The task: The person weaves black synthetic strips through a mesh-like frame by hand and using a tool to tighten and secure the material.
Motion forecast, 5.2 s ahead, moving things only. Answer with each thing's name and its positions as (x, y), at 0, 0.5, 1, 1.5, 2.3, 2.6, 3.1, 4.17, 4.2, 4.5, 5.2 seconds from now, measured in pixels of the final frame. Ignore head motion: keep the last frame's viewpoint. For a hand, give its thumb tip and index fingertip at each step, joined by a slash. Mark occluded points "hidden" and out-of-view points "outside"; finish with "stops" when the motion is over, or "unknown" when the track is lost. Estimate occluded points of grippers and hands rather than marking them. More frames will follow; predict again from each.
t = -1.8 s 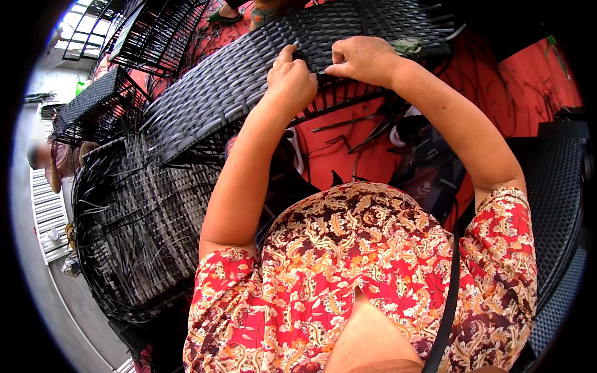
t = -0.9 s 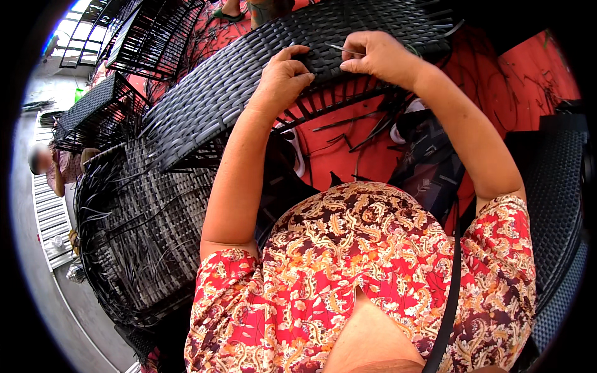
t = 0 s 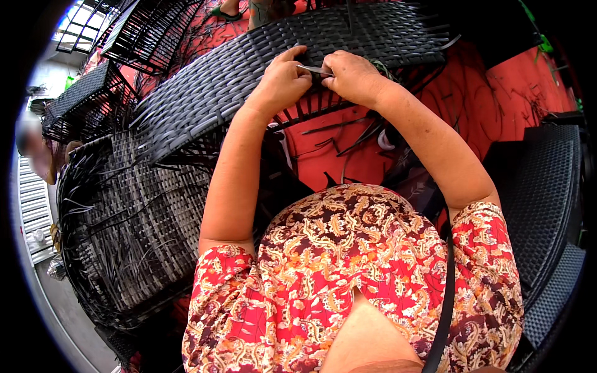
pointed metal weaving tool with green-wrapped handle: (328, 72) (332, 75) (343, 75) (391, 69) (410, 65) (419, 66) (415, 67) (405, 62) (404, 61) (409, 60) (402, 59)
black synthetic weaving strip: (315, 76) (318, 79) (320, 71) (300, 64) (341, 45) (341, 44) (331, 42) (329, 44) (328, 44) (346, 42) (336, 59)
black woven rattan furniture frame: (266, 73) (263, 74) (260, 74) (270, 64) (270, 64) (270, 64) (270, 64) (270, 64) (270, 64) (270, 64) (274, 61)
left hand: (307, 77)/(307, 73) (309, 75)/(311, 70) (309, 65)/(313, 68) (293, 60)/(302, 61) (336, 54)/(340, 47) (341, 46)/(342, 42) (329, 41)/(331, 40) (330, 36)/(332, 37) (329, 36)/(331, 37) (341, 45)/(340, 48) (331, 70)/(327, 70)
right hand: (326, 82)/(330, 75) (333, 85)/(333, 74) (335, 84)/(335, 75) (377, 77)/(377, 70) (385, 56)/(386, 59) (386, 63)/(398, 61) (382, 64)/(395, 61) (368, 61)/(382, 59) (368, 62)/(382, 60) (368, 63)/(385, 62) (360, 62)/(377, 59)

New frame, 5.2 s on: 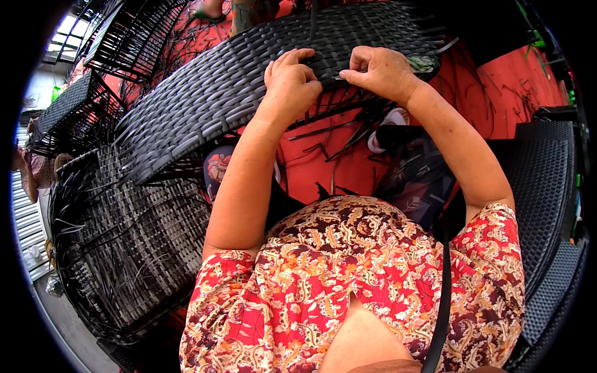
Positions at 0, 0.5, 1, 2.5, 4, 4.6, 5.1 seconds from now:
pointed metal weaving tool with green-wrapped handle: (384, 71) (380, 72) (383, 73) (350, 76) (338, 74) (356, 87) (386, 73)
left hand: (315, 85)/(311, 85) (307, 88)/(306, 87) (313, 86)/(313, 83) (311, 82)/(309, 78) (313, 74)/(309, 71) (313, 75)/(310, 72) (308, 76)/(306, 75)
right hand: (343, 76)/(360, 72) (338, 77)/(354, 73) (338, 78)/(354, 73) (338, 83)/(336, 75) (339, 82)/(344, 78) (351, 92)/(356, 87) (354, 68)/(360, 66)

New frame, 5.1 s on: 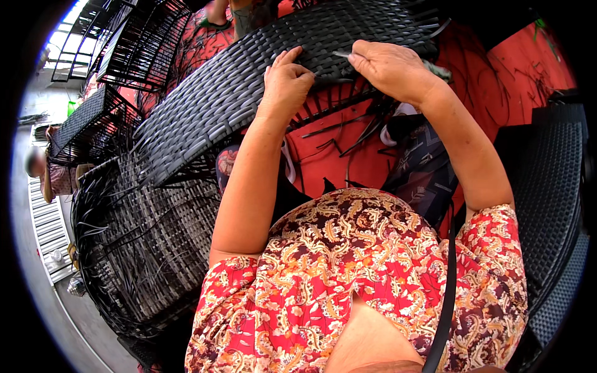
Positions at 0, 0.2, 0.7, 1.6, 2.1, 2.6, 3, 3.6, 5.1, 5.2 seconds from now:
pointed metal weaving tool with green-wrapped handle: (387, 63) (386, 61) (392, 55) (384, 76) (378, 79) (385, 93) (382, 102) (392, 70) (358, 40) (337, 32)
black synthetic weaving strip: (317, 75) (318, 74) (321, 74) (322, 72) (313, 79) (311, 84) (309, 89) (309, 84) stops
black woven rattan furniture frame: (261, 76) (262, 76) (260, 79) (262, 76) (263, 62) (271, 59) (267, 65) (268, 62) (262, 63) (262, 64)
left hand: (311, 75)/(310, 74) (311, 75)/(310, 74) (313, 75)/(314, 74) (314, 74)/(317, 74) (306, 78)/(304, 82) (283, 79)/(312, 78) (298, 90)/(306, 89) (297, 88)/(307, 84) (294, 85)/(304, 79) (293, 85)/(303, 80)
right hand: (353, 62)/(361, 60) (350, 69)/(357, 64) (346, 67)/(360, 66) (344, 74)/(356, 75) (336, 74)/(347, 76) (332, 85)/(342, 85) (344, 97)/(347, 95) (353, 75)/(352, 72) (326, 63)/(331, 64) (320, 59)/(327, 60)

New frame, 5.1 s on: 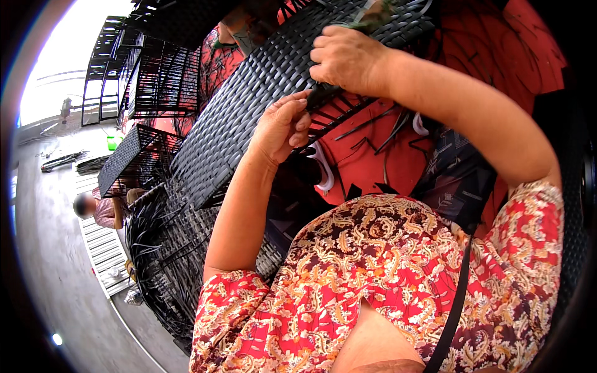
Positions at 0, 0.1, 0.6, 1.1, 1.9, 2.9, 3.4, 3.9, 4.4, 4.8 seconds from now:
pointed metal weaving tool with green-wrapped handle: (351, 42) (328, 40) (312, 43) (299, 46) (353, 60) (365, 70) (334, 73) (379, 83) (377, 71) (354, 73)
black synthetic weaving strip: (315, 95) (316, 96) (319, 97) (319, 97) (343, 119) (359, 122) (345, 127) hidden hidden hidden
black woven rattan furniture frame: (268, 89) (267, 89) (268, 90) (265, 96) (274, 109) (275, 122) (271, 124) (282, 112) (262, 108) (269, 100)
left hand: (303, 102)/(314, 93) (302, 102)/(313, 93) (304, 98)/(318, 95) (308, 98)/(319, 96) (330, 117)/(343, 120) (353, 129)/(357, 125) (353, 130)/(351, 118) (313, 96)/(294, 72) unknown
right hand: (327, 74)/(332, 74) (321, 72)/(327, 71) (328, 73)/(328, 67) (321, 77)/(325, 69) (355, 102)/(356, 95) (368, 109)/(373, 102) (353, 115)/(357, 102) (377, 127)/(386, 115) (358, 85)/(358, 77) (351, 90)/(354, 81)

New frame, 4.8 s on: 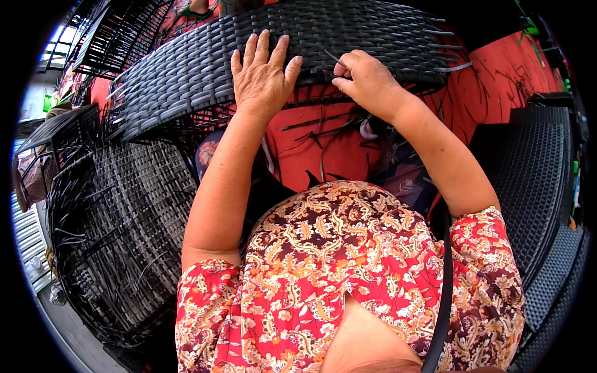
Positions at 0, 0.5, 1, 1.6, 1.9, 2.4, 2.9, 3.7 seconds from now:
pointed metal weaving tool with green-wrapped handle: (345, 67) (355, 70) (348, 76) (353, 74) (350, 75) (399, 85) (386, 115) (426, 91)
black woven rattan furniture frame: (266, 63) (265, 63) (256, 71) (242, 81) (230, 75) (229, 79) (295, 58) (295, 58)
left hand: (298, 61)/(283, 35) (308, 66)/(284, 35) (251, 44)/(270, 39) (301, 62)/(286, 42) (304, 64)/(286, 42) (304, 65)/(287, 45) (322, 85)/(328, 85) (346, 42)/(350, 47)
right hand: (337, 81)/(341, 74) (345, 84)/(352, 74) (338, 93)/(343, 77) (341, 87)/(349, 85) (341, 82)/(352, 83) (385, 90)/(395, 96) (372, 111)/(367, 118) (383, 82)/(390, 80)

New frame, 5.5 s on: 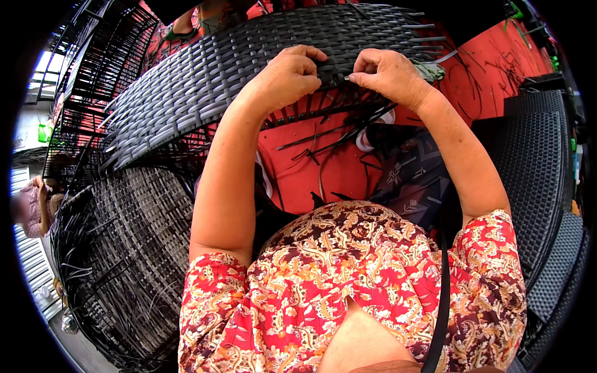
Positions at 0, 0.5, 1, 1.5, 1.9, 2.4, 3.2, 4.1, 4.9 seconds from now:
pointed metal weaving tool with green-wrapped handle: (394, 75) (394, 74) (395, 75) (388, 75) (385, 74) (383, 74) (382, 78) (367, 82) (363, 88)
black synthetic weaving strip: (326, 71) (340, 46) (323, 71) (320, 75) (316, 74) (312, 79) (316, 80) (320, 76) hidden
black woven rattan furniture frame: (259, 73) (259, 70) (263, 70) (262, 66) (266, 65) (265, 65) (263, 65) (268, 65) (269, 63)
left hand: (319, 81)/(312, 85) (328, 52)/(331, 51) (318, 80)/(314, 83) (316, 75)/(314, 76) (312, 75)/(309, 79) (303, 83)/(300, 80) (313, 81)/(309, 78) (316, 74)/(310, 74) (301, 70)/(293, 66)
right hand: (352, 79)/(361, 76) (350, 77)/(359, 74) (352, 77)/(360, 74) (345, 77)/(353, 73) (341, 77)/(349, 74) (338, 78)/(347, 74) (335, 82)/(342, 76) (354, 87)/(354, 80) (352, 86)/(352, 81)

